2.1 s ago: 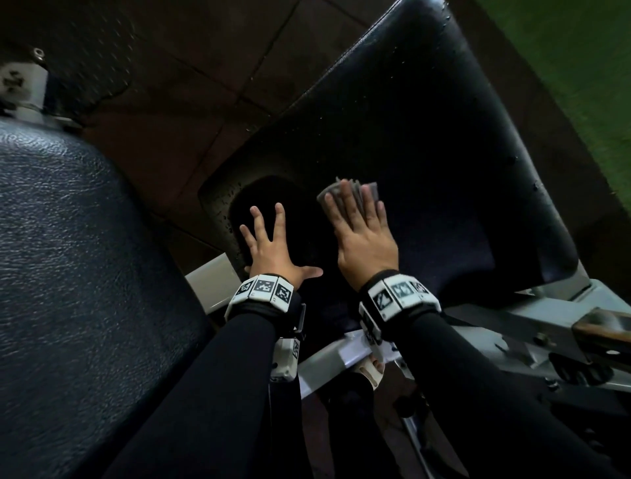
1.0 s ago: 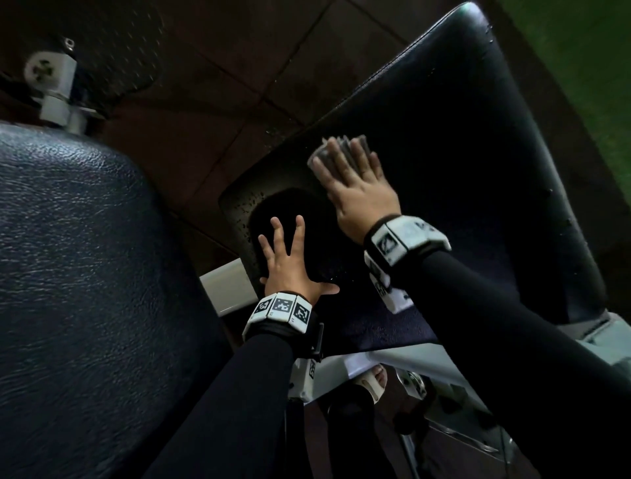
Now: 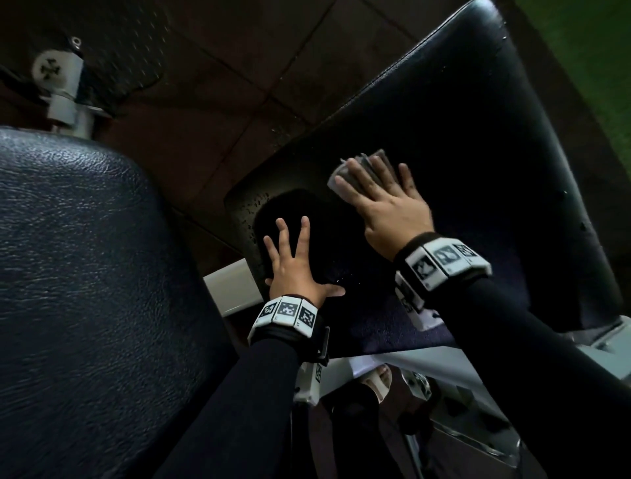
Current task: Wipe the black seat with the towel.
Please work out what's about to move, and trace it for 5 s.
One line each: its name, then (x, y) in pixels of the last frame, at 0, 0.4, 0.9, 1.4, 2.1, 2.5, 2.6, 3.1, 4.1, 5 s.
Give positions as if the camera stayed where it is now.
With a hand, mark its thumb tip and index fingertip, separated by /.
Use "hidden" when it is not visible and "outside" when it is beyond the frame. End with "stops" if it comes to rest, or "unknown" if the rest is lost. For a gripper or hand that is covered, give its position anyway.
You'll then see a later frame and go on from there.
folded grey towel: (362, 173) (417, 99) (343, 136) (452, 209) (545, 289) (581, 274) (591, 268) (549, 232) (582, 275) (553, 177)
right hand: (366, 215)/(337, 174) (404, 146)/(395, 93) (355, 177)/(319, 137) (445, 258)/(435, 203) (526, 294)/(568, 275) (567, 271)/(614, 256) (592, 260)/(629, 252) (578, 215)/(604, 201) (565, 272)/(613, 254) (577, 163)/(591, 155)

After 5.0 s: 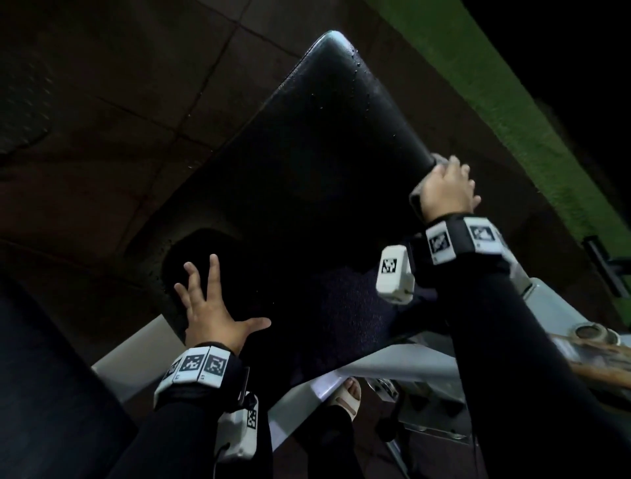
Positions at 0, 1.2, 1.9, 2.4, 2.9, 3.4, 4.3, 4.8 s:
folded grey towel: (430, 178) (412, 156) (398, 129) (351, 43) (370, 106) (321, 45) (337, 38) (329, 182)
right hand: (441, 164)/(454, 154) (395, 181)/(418, 145) (375, 160)/(394, 123) (324, 79)/(340, 42) (343, 153)/(355, 112) (299, 95)/(300, 53) (338, 82)/(333, 39) (343, 233)/(323, 198)

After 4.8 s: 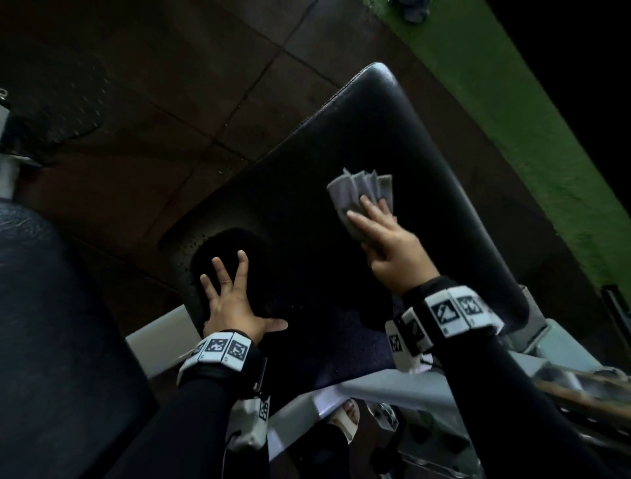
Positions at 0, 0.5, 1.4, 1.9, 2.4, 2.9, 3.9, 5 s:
folded grey towel: (360, 196) (361, 299) (358, 310) (324, 344) (268, 375) (265, 339) (278, 300) (268, 283)
left hand: (285, 326)/(238, 248) (285, 325)/(236, 255) (377, 337)/(356, 300) (344, 366)/(313, 337) (294, 385)/(259, 375) (283, 349)/(251, 336) (305, 321)/(274, 297) (296, 303)/(266, 278)
right hand: (368, 245)/(352, 210) (364, 349)/(350, 314) (401, 322)/(429, 282) (402, 321)/(431, 282) (403, 318)/(432, 281) (401, 322)/(433, 280) (338, 295)/(390, 242) (339, 295)/(392, 241)

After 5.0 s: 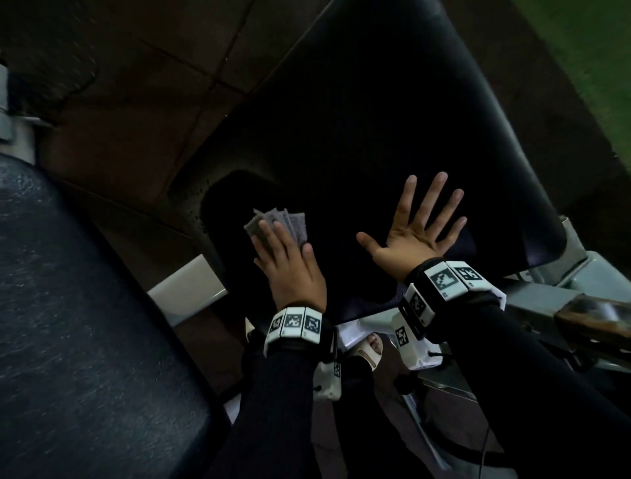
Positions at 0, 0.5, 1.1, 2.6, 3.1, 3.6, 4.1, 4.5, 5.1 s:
folded grey towel: (277, 226) (203, 158) (261, 151) (246, 83) outside outside outside hidden hidden
left hand: (306, 245)/(275, 222) (228, 177)/(199, 155) (292, 175)/(260, 148) (233, 89)/(238, 88) outside outside outside (331, 5)/outside (261, 78)/(268, 61)
right hand: (349, 235)/(407, 173) (349, 234)/(407, 174) (348, 236)/(406, 173) (343, 102)/(436, 21) (339, 97)/(435, 18) (343, 106)/(418, 53) (347, 105)/(403, 74) (340, 96)/(429, 34) (337, 96)/(430, 22)

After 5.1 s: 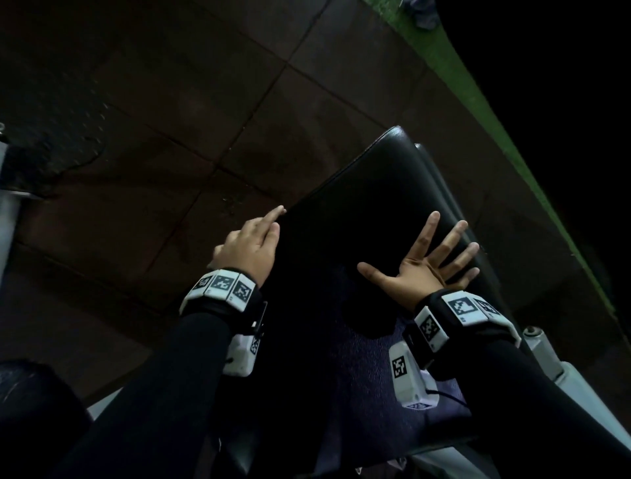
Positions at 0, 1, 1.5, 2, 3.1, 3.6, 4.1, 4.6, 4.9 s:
folded grey towel: hidden hidden (177, 282) (159, 301) (210, 410) (219, 441) (295, 388) (310, 396) (303, 380)
left hand: (275, 222)/(282, 205) (258, 232)/(264, 221) (187, 296)/(190, 284) (160, 315)/(151, 305) (226, 420)/(195, 408) (235, 458)/(208, 441) (319, 417)/(312, 386) (275, 366)/(272, 332) (271, 364)/(276, 331)
right hand: (349, 263)/(434, 208) (348, 262)/(431, 208) (350, 263)/(432, 210) (352, 264)/(433, 211) (381, 349)/(415, 307) (389, 394)/(410, 358) (389, 394)/(412, 359) (376, 413)/(394, 373) (296, 415)/(320, 374)

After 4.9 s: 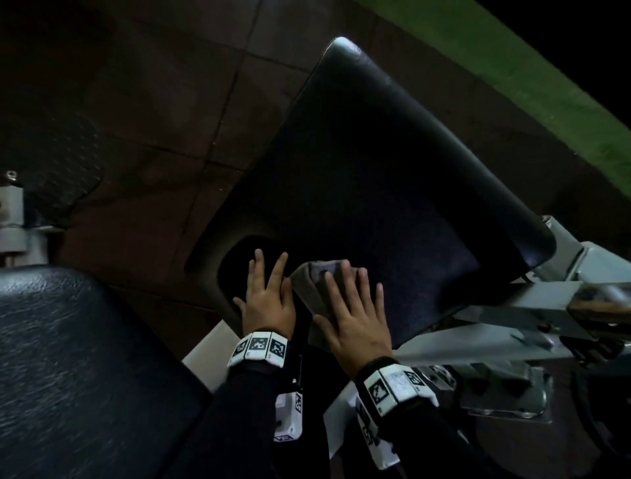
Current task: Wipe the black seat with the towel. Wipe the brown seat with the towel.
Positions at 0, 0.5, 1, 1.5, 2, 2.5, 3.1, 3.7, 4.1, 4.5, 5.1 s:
folded grey towel: (320, 288) (389, 285) (421, 285) (469, 298) (453, 314) (416, 340) (386, 346) (342, 375) (451, 304) (500, 365) outside
left hand: (288, 279)/(285, 251) (311, 284)/(283, 251) (324, 287)/(287, 250) (323, 310)/(292, 244) (320, 320)/(293, 246) (320, 319)/(294, 245) (318, 316)/(293, 245) (318, 314)/(292, 244) (320, 319)/(293, 248) (427, 350)/(426, 307) outside
right hand: (320, 313)/(331, 271) (397, 308)/(407, 269) (416, 311)/(423, 272) (449, 309)/(494, 292) (441, 317)/(445, 315) (423, 322)/(463, 311) (371, 338)/(423, 332) (317, 368)/(369, 352) (429, 312)/(470, 300) (496, 374)/(509, 349) outside

